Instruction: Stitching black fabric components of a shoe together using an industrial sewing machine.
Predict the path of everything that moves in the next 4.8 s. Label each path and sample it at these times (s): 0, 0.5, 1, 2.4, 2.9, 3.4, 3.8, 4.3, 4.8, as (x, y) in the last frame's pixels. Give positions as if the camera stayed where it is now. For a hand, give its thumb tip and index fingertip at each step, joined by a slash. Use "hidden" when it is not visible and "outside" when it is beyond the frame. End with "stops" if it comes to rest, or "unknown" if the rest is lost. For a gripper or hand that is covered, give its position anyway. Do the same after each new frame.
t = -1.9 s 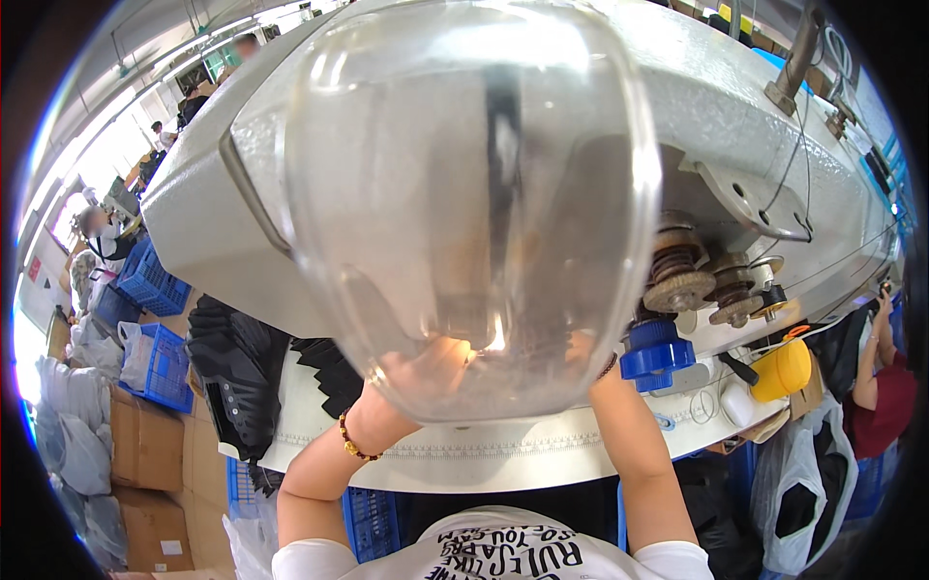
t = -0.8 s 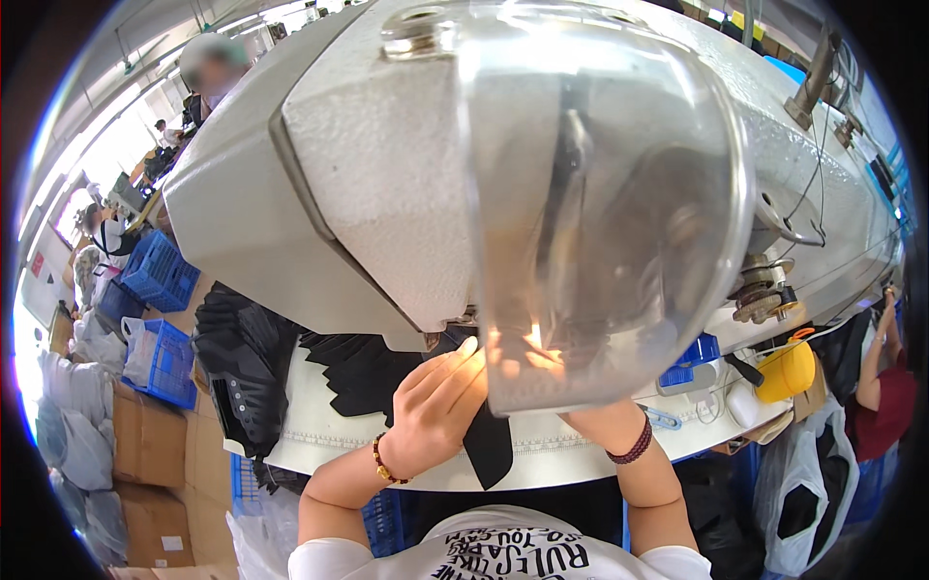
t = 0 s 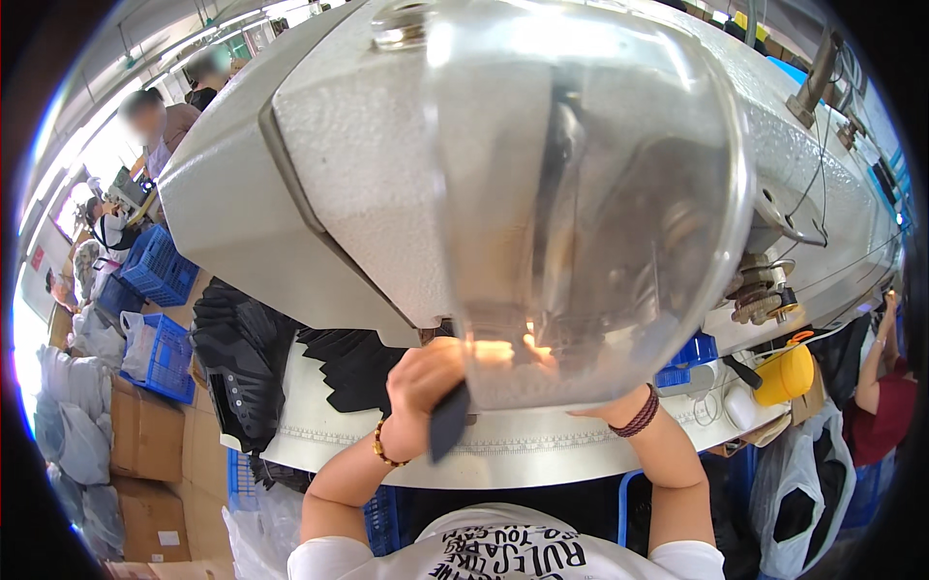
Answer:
black fabric shoe upper piece: (462, 394) (477, 411) (481, 413) (469, 391) (481, 384) (491, 383) hidden hidden hidden
left hand: (481, 376)/(490, 358) (469, 400)/(486, 375) (466, 407)/(475, 393) (457, 365)/(487, 341) (461, 423)/(486, 359) (473, 385)/(489, 369) (482, 394)/(500, 369) (479, 377)/(484, 367) (467, 365)/(463, 354)
right hand: (536, 372)/(515, 356) (533, 377)/(513, 359) (535, 372)/(524, 362) (520, 379)/(506, 357) (510, 399)/(496, 374) (493, 416)/(483, 400) (538, 387)/(527, 368) (529, 375)/(516, 363) (518, 377)/(507, 357)

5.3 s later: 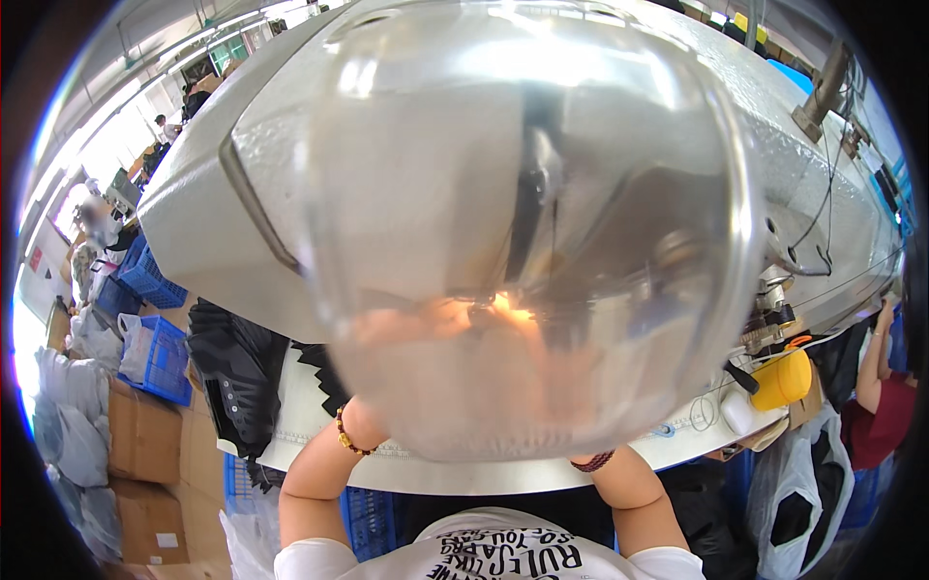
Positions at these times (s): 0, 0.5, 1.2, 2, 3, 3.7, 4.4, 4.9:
left hand: (453, 368)/(452, 364) (395, 369)/(414, 349) (458, 387)/(472, 364) (452, 383)/(470, 366) (483, 417)/(473, 375) (457, 390)/(465, 364) (499, 403)/(518, 383) (481, 409)/(483, 397)
right hand: (502, 387)/(494, 370) (506, 393)/(496, 366) (517, 387)/(509, 372) (515, 383)/(512, 355) (528, 364)/(534, 349) (542, 373)/(552, 352) (574, 321)/(572, 313) (539, 358)/(554, 347)

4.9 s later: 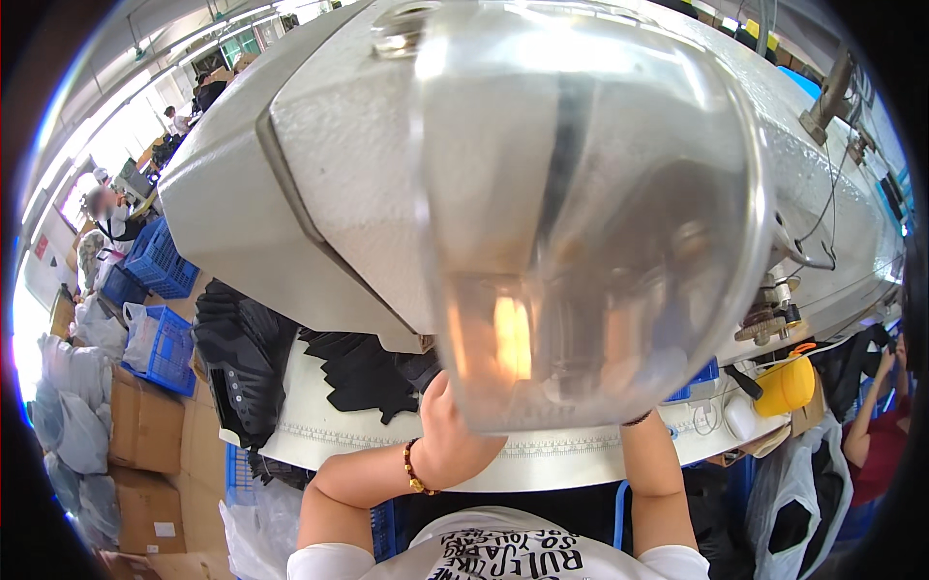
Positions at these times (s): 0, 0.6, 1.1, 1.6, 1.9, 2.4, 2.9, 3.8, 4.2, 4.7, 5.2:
left hand: (488, 406)/(492, 393) (485, 388)/(502, 352) (488, 397)/(508, 362) (481, 372)/(484, 355) (485, 398)/(490, 385) (464, 393)/(492, 368) (455, 376)/(480, 369) (451, 395)/(469, 386) (452, 399)/(467, 393) (453, 380)/(468, 373) (449, 366)/(465, 353)
right hand: (547, 356)/(562, 346) (544, 378)/(533, 364) (508, 411)/(505, 406) (552, 379)/(548, 358) (543, 383)/(543, 342) (529, 392)/(521, 368) (526, 397)/(524, 370) (536, 401)/(530, 392) (537, 403)/(531, 395) (541, 387)/(538, 366) (540, 374)/(537, 353)

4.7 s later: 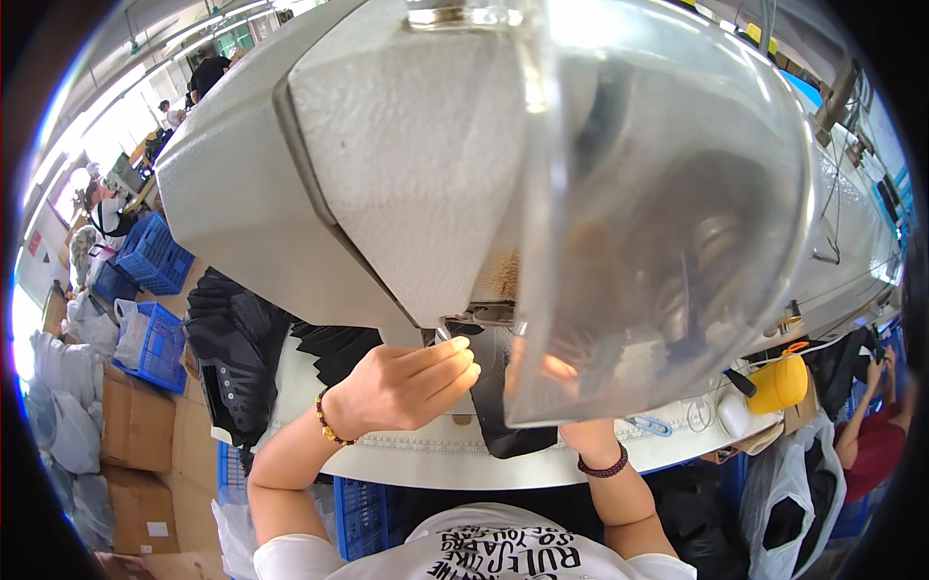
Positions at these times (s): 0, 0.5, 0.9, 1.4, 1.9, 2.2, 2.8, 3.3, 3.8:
black fabric shoe upper piece: (511, 391) (518, 395) (534, 388) (520, 348) (540, 351) (552, 352) (574, 355) (612, 386) (479, 431)
left hand: (449, 376)/(464, 369) (445, 362)/(461, 349) (452, 350)/(468, 338) (449, 361)/(465, 346) (469, 379)/(467, 376) (468, 370)/(473, 358) (509, 424)/(509, 384) (503, 392)/(572, 371) (442, 465)/(478, 406)
right hand: (537, 383)/(533, 362) (535, 370)/(533, 349) (538, 363)/(540, 348) (513, 395)/(511, 381) (543, 360)/(538, 340) (535, 346)/(531, 324) (568, 338)/(577, 312) (669, 445)/(674, 441) (567, 447)/(562, 443)

